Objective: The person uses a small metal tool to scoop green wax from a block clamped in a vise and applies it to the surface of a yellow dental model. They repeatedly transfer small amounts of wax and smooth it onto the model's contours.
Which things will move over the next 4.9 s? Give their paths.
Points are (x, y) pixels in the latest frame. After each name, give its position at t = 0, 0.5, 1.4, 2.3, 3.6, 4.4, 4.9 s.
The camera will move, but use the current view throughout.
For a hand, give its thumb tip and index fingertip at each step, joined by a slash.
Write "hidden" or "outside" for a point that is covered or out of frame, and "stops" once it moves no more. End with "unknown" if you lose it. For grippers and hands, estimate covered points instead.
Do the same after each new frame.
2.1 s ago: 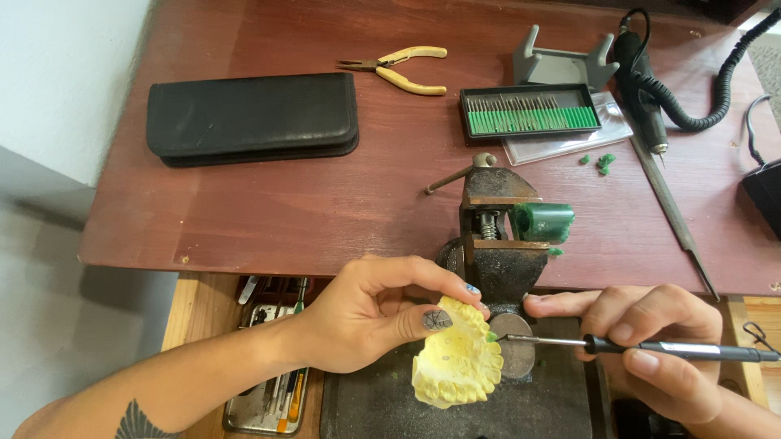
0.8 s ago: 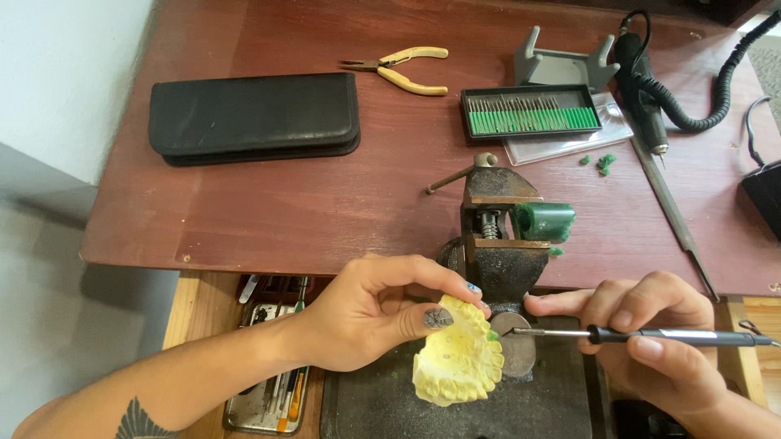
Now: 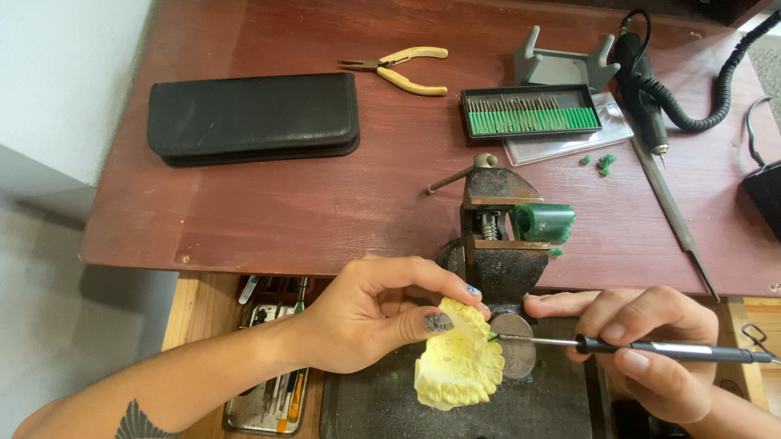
yellow dental model: (459, 357) (460, 358) (457, 362) (456, 360) (444, 335) (481, 378) (478, 369)
black electric wax pen with metal tip: (632, 349) (630, 346) (633, 348) (637, 340) (673, 254) (665, 248) (665, 250)
left hand: (446, 317)/(474, 298) (444, 318)/(473, 299) (443, 322)/(471, 302) (444, 322)/(472, 302) (424, 303)/(467, 283) (469, 415)/(473, 373) (477, 396)/(475, 366)
right hand: (627, 355)/(615, 346) (626, 354)/(614, 343) (634, 352)/(619, 344) (637, 347)/(622, 338) (681, 259)/(666, 251) (669, 248)/(659, 245) (670, 253)/(659, 247)

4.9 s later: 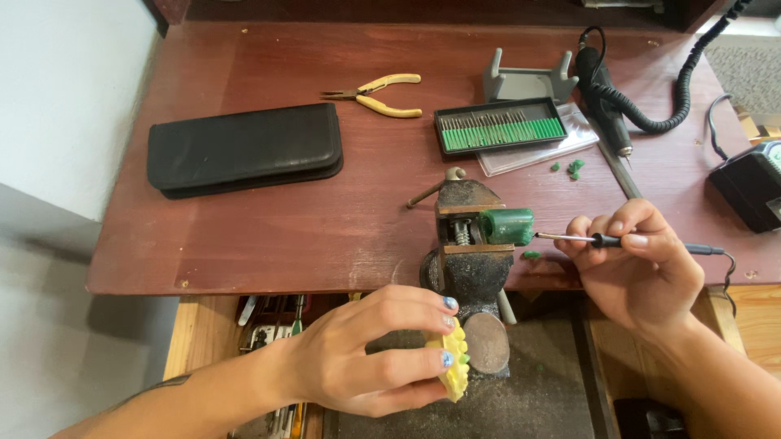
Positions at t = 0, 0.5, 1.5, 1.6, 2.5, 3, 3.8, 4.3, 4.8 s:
black electric wax pen with metal tip: (626, 243) (626, 243) (626, 244) (626, 244) (641, 268) (600, 345) (596, 342) (597, 340) (598, 334)
left hand: (454, 388)/(446, 358) (455, 387)/(446, 362) (448, 393)/(447, 358) (445, 390)/(450, 358) (450, 417)/(449, 361) (450, 402)/(447, 351) stops
right hand: (631, 245)/(620, 240) (630, 246)/(622, 242) (631, 248)/(619, 242) (630, 245)/(620, 241) (651, 270)/(633, 258) (599, 356)/(588, 344) (597, 353)/(584, 342) (593, 352)/(580, 339) (594, 344)/(581, 337)

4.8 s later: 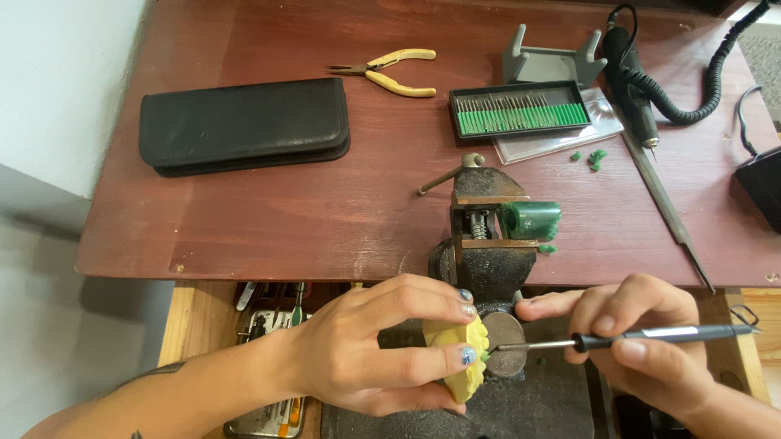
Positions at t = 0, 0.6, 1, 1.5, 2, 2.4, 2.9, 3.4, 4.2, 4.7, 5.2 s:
black electric wax pen with metal tip: (625, 339) (624, 354) (624, 352) (625, 349) (654, 336) (659, 253) (651, 249) stops
right hand: (621, 350)/(605, 341) (619, 357)/(605, 348) (619, 356)/(608, 348) (619, 352)/(605, 344) (652, 346)/(637, 331) (671, 260)/(655, 250) (659, 252)/(649, 245) stops

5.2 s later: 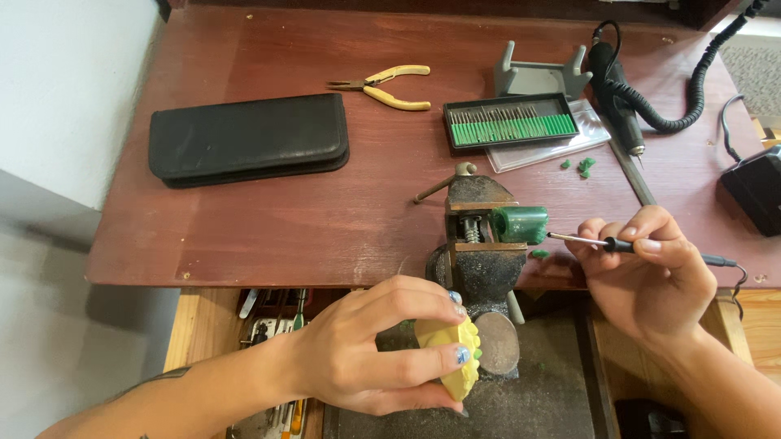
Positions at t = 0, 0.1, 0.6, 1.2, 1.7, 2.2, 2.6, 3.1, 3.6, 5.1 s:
black electric wax pen with metal tip: (638, 249) (651, 250) (613, 349) (602, 349) (601, 347) (601, 346) (602, 345) (603, 338) (602, 342) (646, 247)
left hand: (460, 404)/(458, 359) (462, 404)/(460, 359) (440, 400)/(454, 341) (416, 392)/(451, 334) (418, 392)/(450, 334) (417, 391)/(450, 334) (417, 393)/(450, 336) (420, 390)/(451, 334) (419, 395)/(448, 338) (456, 386)/(456, 348)
right hand: (646, 250)/(639, 246) (650, 252)/(641, 244) (613, 353)/(605, 342) (599, 360)/(593, 343) (598, 358)/(589, 341) (601, 357)/(590, 340) (600, 356)/(589, 340) (604, 348)/(593, 331) (601, 352)/(591, 338) (653, 252)/(640, 249)

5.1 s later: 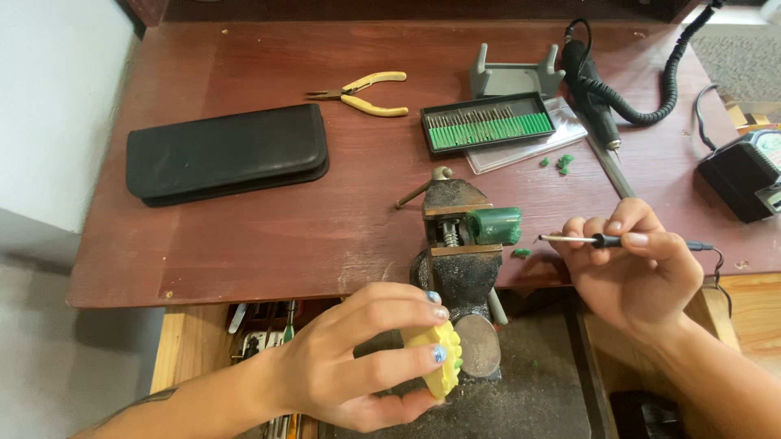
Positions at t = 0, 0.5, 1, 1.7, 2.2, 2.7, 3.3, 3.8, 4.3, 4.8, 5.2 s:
black electric wax pen with metal tip: (625, 241) (615, 241) (614, 242) (613, 240) (613, 240) (614, 240) (615, 240) (629, 253) (599, 362) (588, 360) (589, 359)
left hand: (442, 392)/(437, 355) (443, 390)/(437, 351) (444, 396)/(435, 351) (447, 408)/(437, 363) (443, 402)/(438, 359) (440, 404)/(441, 354) (436, 394)/(439, 355) stops
right hand: (632, 246)/(619, 244) (620, 244)/(614, 237) (616, 244)/(612, 238) (616, 241)/(608, 237) (615, 241)/(608, 237) (619, 243)/(608, 237) (619, 243)/(611, 237) (632, 255)/(622, 251) (593, 376)/(586, 360) (581, 373)/(577, 358) (581, 370)/(577, 356)

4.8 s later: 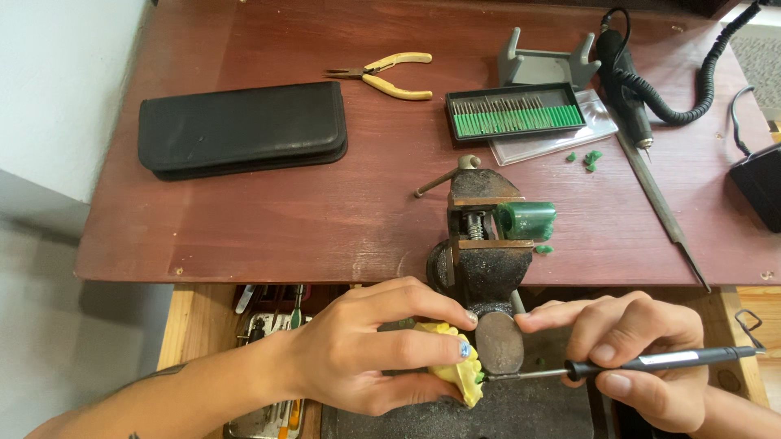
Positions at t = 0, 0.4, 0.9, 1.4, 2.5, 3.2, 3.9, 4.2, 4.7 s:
yellow dental model: (456, 363) (456, 363) (456, 364) (457, 364) (456, 382) stops
black electric wax pen with metal tip: (619, 365) (619, 364) (620, 362) (625, 355) (624, 372) (623, 366) (621, 363) (620, 362) (626, 346)
left hand: (457, 391)/(461, 354) (457, 392)/(461, 356) (456, 391)/(460, 355) (456, 391)/(461, 356) (469, 396)/(453, 390) stops
right hand: (610, 377)/(607, 362) (609, 375)/(606, 360) (608, 374)/(606, 359) (617, 370)/(609, 355) (616, 379)/(612, 367) (614, 376)/(606, 361) (612, 372)/(610, 363) (608, 370)/(607, 361) (614, 348)/(611, 347)

